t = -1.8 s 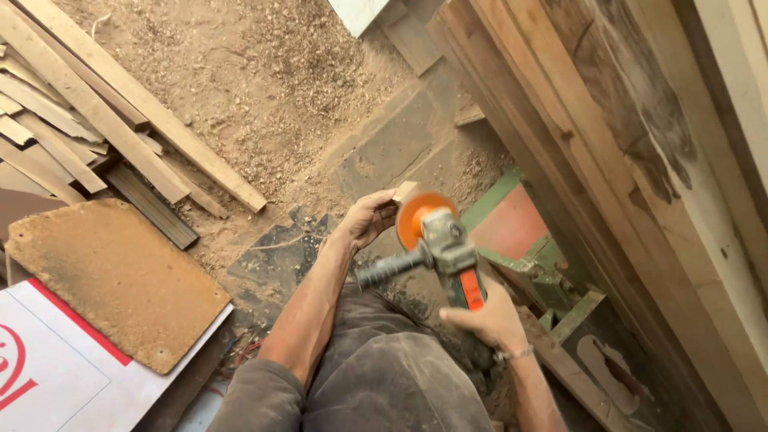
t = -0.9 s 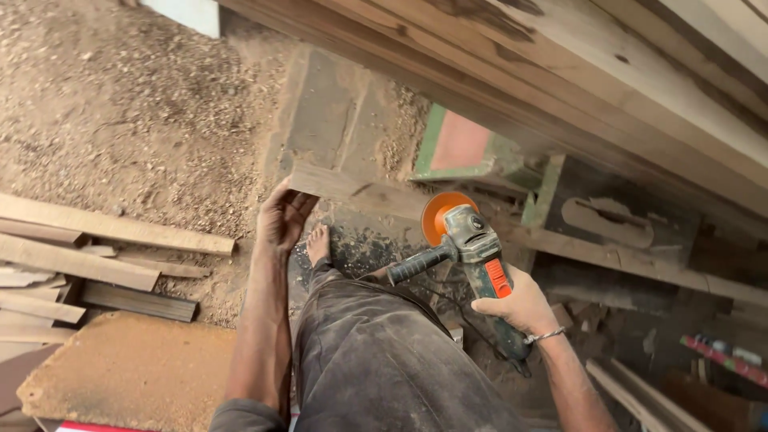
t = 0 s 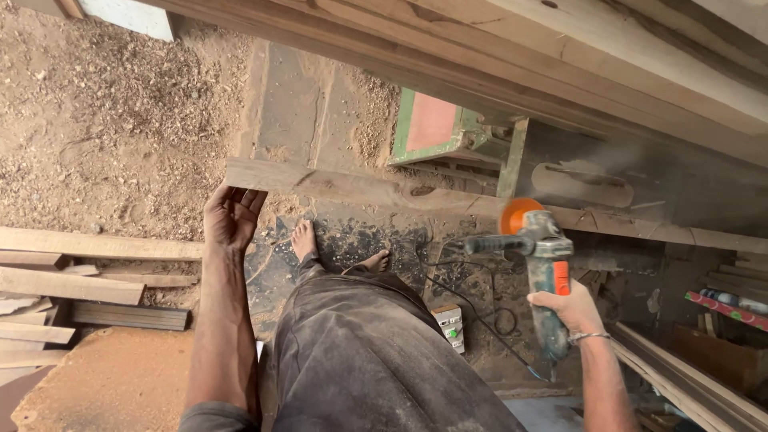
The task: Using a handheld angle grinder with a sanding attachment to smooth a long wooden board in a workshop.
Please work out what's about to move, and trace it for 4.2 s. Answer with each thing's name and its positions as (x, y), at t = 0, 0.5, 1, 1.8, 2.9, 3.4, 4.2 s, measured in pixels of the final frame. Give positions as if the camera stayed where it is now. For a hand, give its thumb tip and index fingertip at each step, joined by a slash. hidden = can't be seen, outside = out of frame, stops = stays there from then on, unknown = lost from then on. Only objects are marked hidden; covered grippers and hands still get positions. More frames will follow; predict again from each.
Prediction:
angle grinder with orange sanding disc: (548, 252) (414, 234) (336, 248) (316, 231) (491, 266) (572, 289) (449, 253)
long wooden board: (594, 221) (521, 225) (507, 235) (520, 225) (571, 227) (589, 231) (585, 229)
left hand: (229, 177)/(243, 169) (229, 183)/(244, 176) (230, 183)/(248, 176) (221, 176)/(237, 168) (238, 173)/(221, 170) (268, 185)/(216, 181) (307, 170)/(283, 165)
right hand: (533, 295)/(541, 287) (414, 289)/(420, 265) (346, 303)/(355, 259) (322, 288)/(335, 242) (472, 312)/(488, 295) (550, 320)/(557, 310) (455, 306)/(460, 269)

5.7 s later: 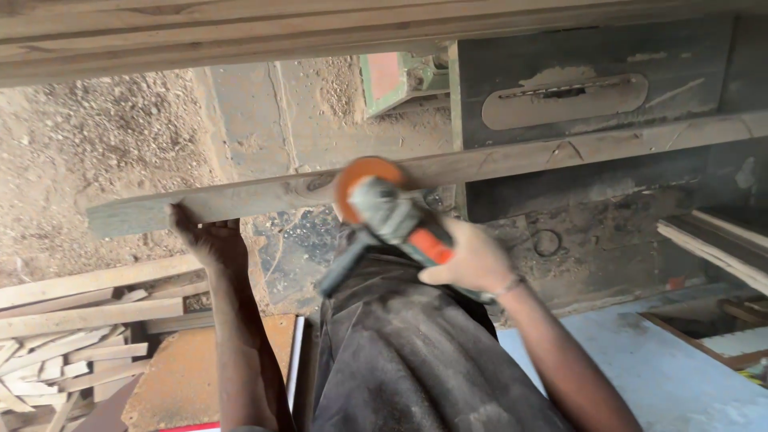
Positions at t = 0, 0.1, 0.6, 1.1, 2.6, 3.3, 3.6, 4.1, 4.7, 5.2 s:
angle grinder with orange sanding disc: (402, 223) (443, 222) (554, 217) (686, 206) (728, 207) (687, 201) (573, 202) (703, 197) outside outside
long wooden board: (558, 152) (561, 154) (563, 161) (521, 167) (590, 163) stops
left hand: (172, 216)/(177, 195) (173, 219)/(176, 198) (210, 214)/(205, 203) (320, 184)/(303, 175) (712, 214)/(684, 200) (673, 215)/(651, 207) (543, 226)/(524, 218) (684, 209)/(659, 200) outside outside
right hand: (427, 276)/(429, 223) (458, 278)/(465, 235) (561, 270)/(568, 234) (676, 257)/(679, 240) (730, 250)/(722, 229) (694, 247)/(678, 216) (635, 239)/(606, 188) (736, 245)/(720, 205) outside outside/(767, 234)

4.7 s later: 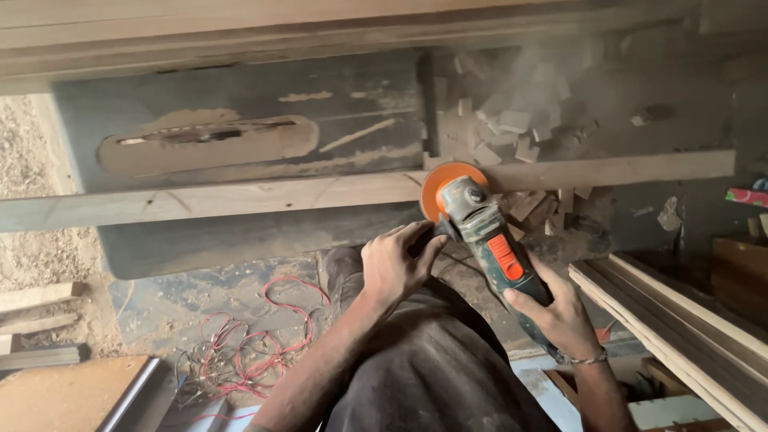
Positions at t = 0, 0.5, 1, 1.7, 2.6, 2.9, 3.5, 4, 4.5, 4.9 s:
angle grinder with orange sanding disc: (484, 230) (496, 231) (444, 245) (621, 220) (621, 182) (589, 164) (615, 154) (734, 129) (640, 144) (736, 115)
long wooden board: (204, 199) (204, 199) (204, 199) (204, 199) (225, 205) (206, 203) (220, 214) (230, 211) (235, 212) (240, 210)
left hand: (444, 238)/(429, 224) (461, 238)/(450, 226) (408, 258)/(394, 245) (582, 219)/(566, 209) (392, 155)/(388, 156) (332, 136)/(327, 157) (334, 161)/(332, 171) (336, 161)/(334, 175) stops
right hand: (508, 292)/(514, 253) (502, 295)/(509, 278) (469, 306)/(479, 263) (617, 280)/(618, 256) (633, 242)/(630, 219) (592, 230)/(600, 205) (623, 218)/(627, 187) (718, 182)/(725, 165) (663, 200)/(654, 179) (735, 170)/(738, 151)

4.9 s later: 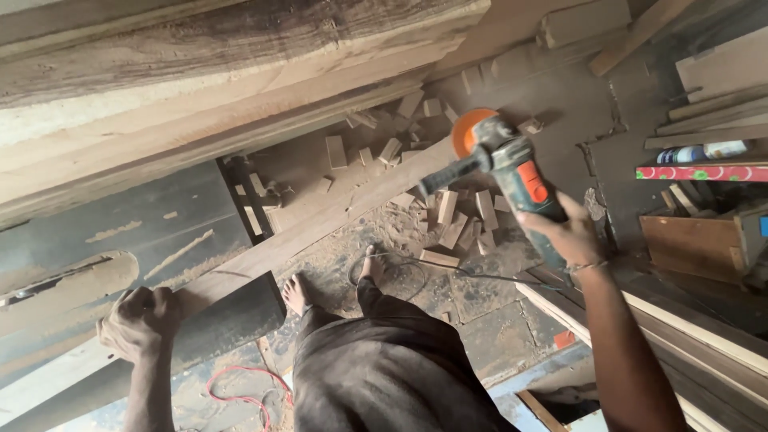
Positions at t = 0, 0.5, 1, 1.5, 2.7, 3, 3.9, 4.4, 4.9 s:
angle grinder with orange sanding disc: (514, 162) (566, 154) (380, 246) (510, 189) (515, 314) (448, 341) outside outside outside
long wooden board: (60, 372) (63, 370) (65, 373) (67, 367) (70, 342) (89, 324) outside stops
left hand: (157, 295)/(161, 306) (156, 296)/(162, 309) (157, 300)/(161, 312) (158, 297)/(162, 308) (236, 294)/(198, 256) (233, 292)/(202, 255) outside outside outside
right hand: (522, 217)/(532, 191) (557, 207)/(566, 190) (418, 302)/(421, 261) (516, 248)/(521, 224) (501, 379)/(483, 332) (419, 408)/(418, 351) outside/(42, 412) outside outside

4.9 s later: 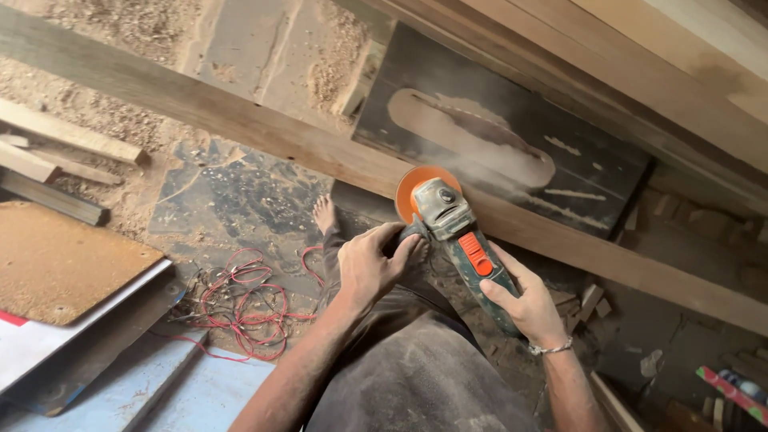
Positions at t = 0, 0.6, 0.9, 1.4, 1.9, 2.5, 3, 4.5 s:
angle grinder with orange sanding disc: (456, 228) (515, 254) (394, 210) (369, 227) (394, 251) (470, 288) (529, 317) (498, 264)
left hand: (416, 238)/(405, 228) (479, 254)/(464, 247) (359, 230)/(345, 223) (329, 246)/(317, 239) (351, 263)/(340, 252) (431, 290)/(420, 276) (498, 314)/(487, 298) (462, 268)/(449, 256)
right hand: (483, 283)/(488, 246) (526, 303)/(527, 273) (430, 258)/(431, 218) (406, 276)/(409, 234) (421, 307)/(433, 265) (485, 349)/(502, 310) (537, 379)/(551, 344) (512, 324)/(524, 287)

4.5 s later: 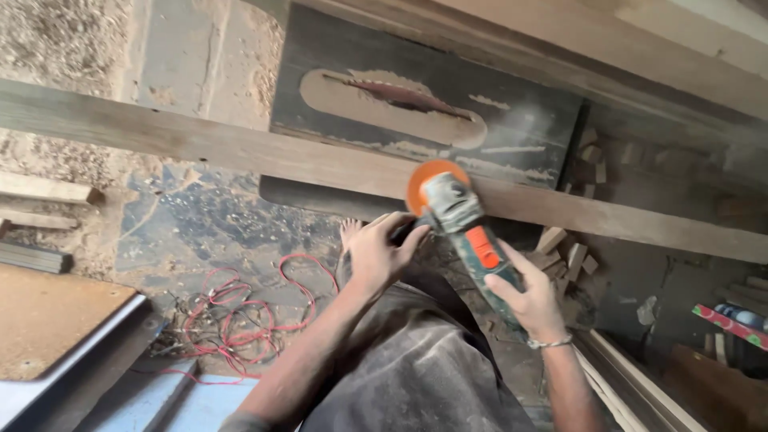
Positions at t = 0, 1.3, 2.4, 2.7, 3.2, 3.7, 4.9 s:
angle grinder with orange sanding disc: (463, 222) (529, 251) (681, 317) (695, 322) (587, 269) (703, 303) (658, 302)
long wooden board: (366, 170) (366, 170) (366, 170) (366, 170) (370, 181) (354, 188) (342, 192)
left hand: (427, 230)/(413, 220) (501, 259)/(489, 249) (658, 309)/(644, 294) (675, 309)/(660, 298) (454, 178)/(441, 172) (443, 177)/(418, 187) (420, 192)/(417, 191)
right hand: (488, 280)/(495, 244) (549, 307)/(545, 275) (679, 371)/(672, 344) (656, 369)/(662, 358) (607, 327)/(619, 303) (695, 358)/(699, 344) (668, 359)/(671, 339)

